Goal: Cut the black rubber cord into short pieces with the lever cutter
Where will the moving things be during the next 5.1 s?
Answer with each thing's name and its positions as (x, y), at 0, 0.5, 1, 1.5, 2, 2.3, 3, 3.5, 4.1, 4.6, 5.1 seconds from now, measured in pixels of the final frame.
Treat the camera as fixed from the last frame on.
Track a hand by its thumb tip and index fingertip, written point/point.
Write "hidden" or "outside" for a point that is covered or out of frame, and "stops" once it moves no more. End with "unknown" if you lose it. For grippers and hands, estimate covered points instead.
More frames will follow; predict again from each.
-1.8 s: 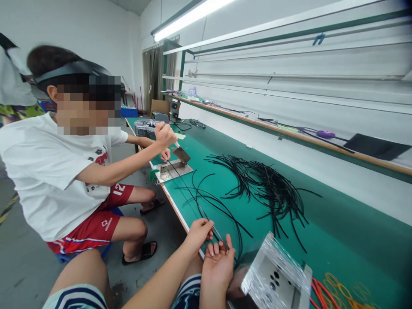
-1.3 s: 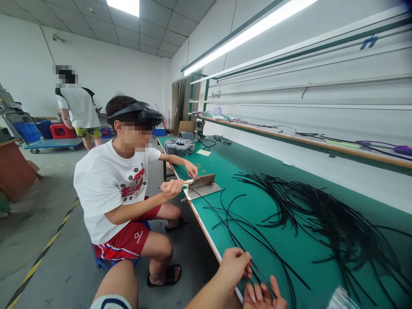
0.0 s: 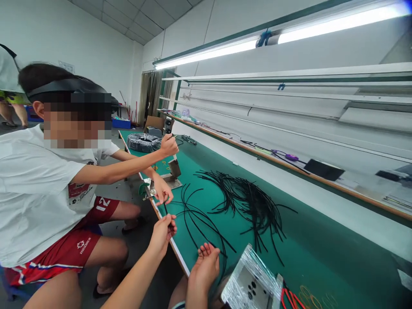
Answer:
black rubber cord: (166, 211) (170, 222) (165, 216) (171, 216) (184, 215) (187, 218) (180, 216) (171, 221) (157, 208) (157, 208) (176, 213)
left hand: (175, 213)/(176, 219) (193, 274)/(186, 292) (174, 239)/(174, 247) (185, 233)/(187, 236) (201, 235)/(198, 239) (207, 242)/(200, 248) (202, 244)/(202, 253) (204, 241)/(201, 249) (160, 240)/(158, 245) (172, 228)/(175, 229) (179, 237)/(180, 239)
right hand: (218, 248)/(210, 245) (185, 249)/(180, 253) (175, 264)/(174, 272) (192, 258)/(192, 248) (214, 258)/(210, 253) (221, 264)/(216, 256) (216, 260)/(216, 259) (217, 258)/(214, 260) (207, 251)/(210, 248) (191, 248)/(190, 244) (189, 259)/(189, 256)

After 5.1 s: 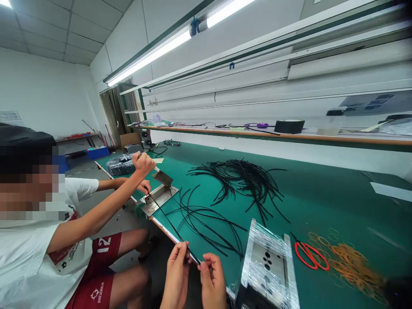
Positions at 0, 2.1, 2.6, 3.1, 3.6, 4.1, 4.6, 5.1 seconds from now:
black rubber cord: (171, 225) (180, 216) (184, 220) (154, 199) (164, 223) (178, 224) (175, 225) (185, 221)
left hand: (187, 245)/(190, 245) (209, 227)/(208, 237) (209, 229)/(208, 236) (197, 230)/(196, 234) (170, 220)/(174, 224) unknown

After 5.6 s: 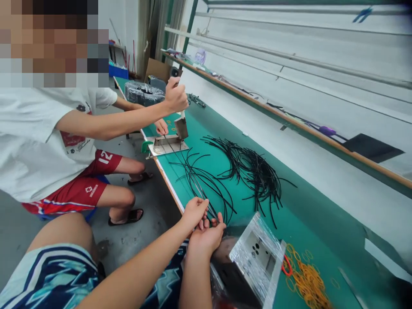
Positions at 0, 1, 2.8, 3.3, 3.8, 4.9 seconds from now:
black rubber cord: (190, 178) (186, 176) (171, 168) (175, 174) (175, 178) (187, 174)
left hand: (209, 198)/(206, 207) (204, 195)/(202, 205) (180, 187)/(181, 193) (184, 191)/(186, 194) (191, 194)/(190, 200) (211, 200)/(206, 206)
right hand: (223, 220)/(220, 213) (224, 219)/(221, 213) (183, 199)/(181, 199) unknown

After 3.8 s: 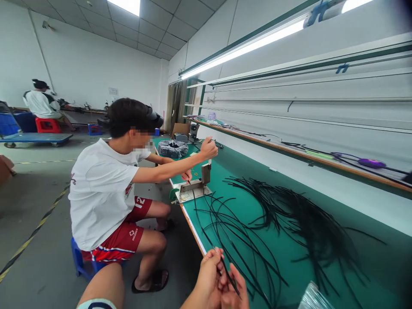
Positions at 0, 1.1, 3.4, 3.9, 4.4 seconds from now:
black rubber cord: (202, 227) (214, 223) (203, 226) (201, 219) (209, 226)
left hand: (220, 248)/(221, 256) (245, 258)/(242, 268) unknown
right hand: (227, 282)/(228, 266) (266, 293)/(259, 284) (217, 256)/(216, 256) (235, 267)/(228, 270) (256, 281)/(242, 268)

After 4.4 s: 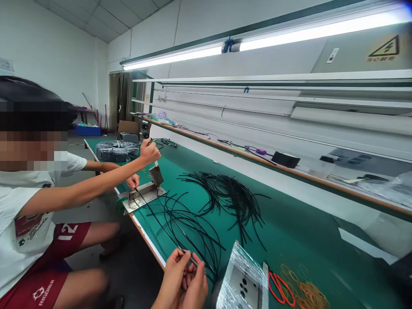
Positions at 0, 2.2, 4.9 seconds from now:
black rubber cord: (161, 227) (136, 187) (159, 222)
left hand: (190, 248)/(184, 258) (178, 236)/(180, 246) (176, 235)/(174, 244)

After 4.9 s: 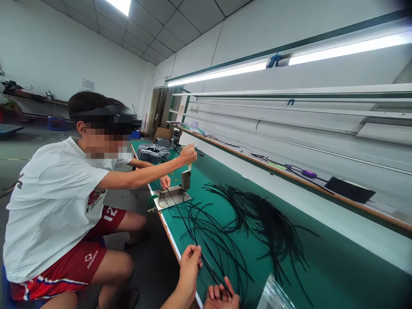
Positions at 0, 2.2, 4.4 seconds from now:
left hand: (201, 244)/(197, 253) (176, 225)/(179, 229) (220, 263)/(212, 275)
right hand: (233, 287)/(227, 278) (239, 290)/(231, 278) (232, 289)/(221, 272)

